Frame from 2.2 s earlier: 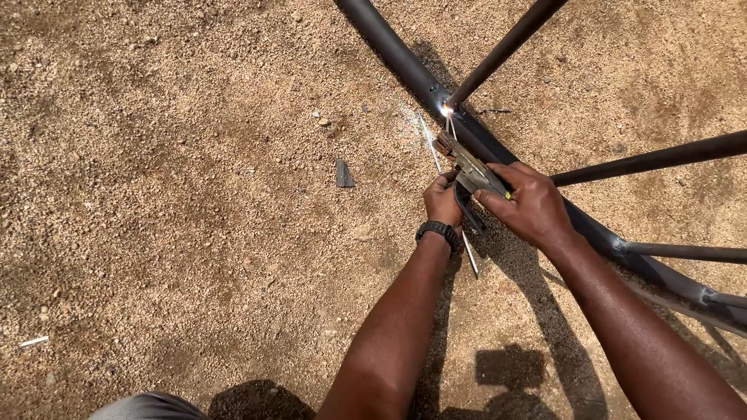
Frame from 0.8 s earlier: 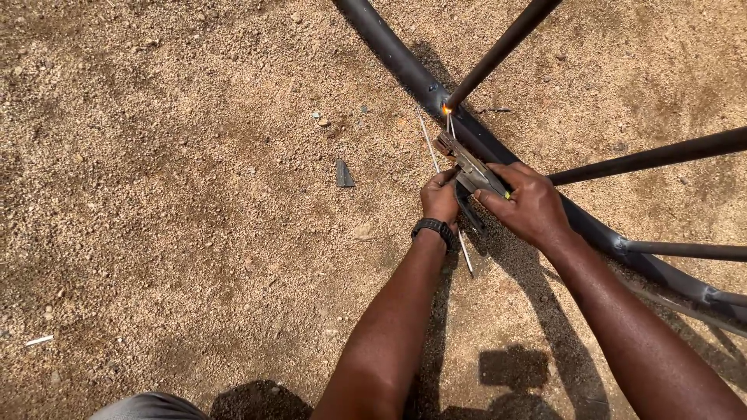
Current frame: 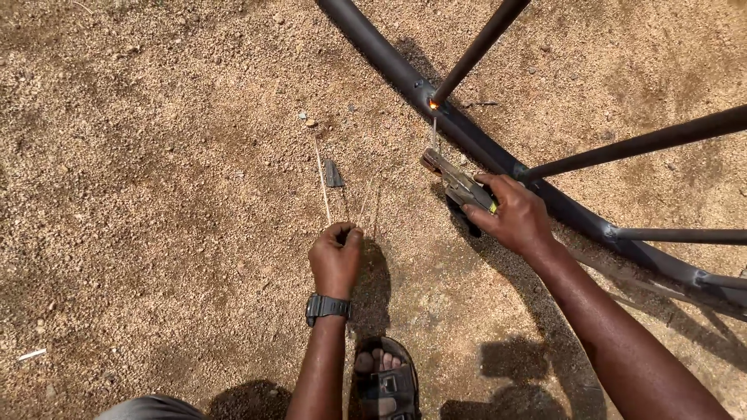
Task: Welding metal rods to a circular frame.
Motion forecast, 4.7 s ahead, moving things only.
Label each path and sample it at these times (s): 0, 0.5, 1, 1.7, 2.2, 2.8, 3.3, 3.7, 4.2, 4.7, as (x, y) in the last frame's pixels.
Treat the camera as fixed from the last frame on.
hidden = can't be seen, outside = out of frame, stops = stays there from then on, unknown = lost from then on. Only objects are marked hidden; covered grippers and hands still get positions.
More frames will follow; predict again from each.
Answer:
thin welding rods: (331, 230) (334, 234) (341, 225) (344, 221) stops

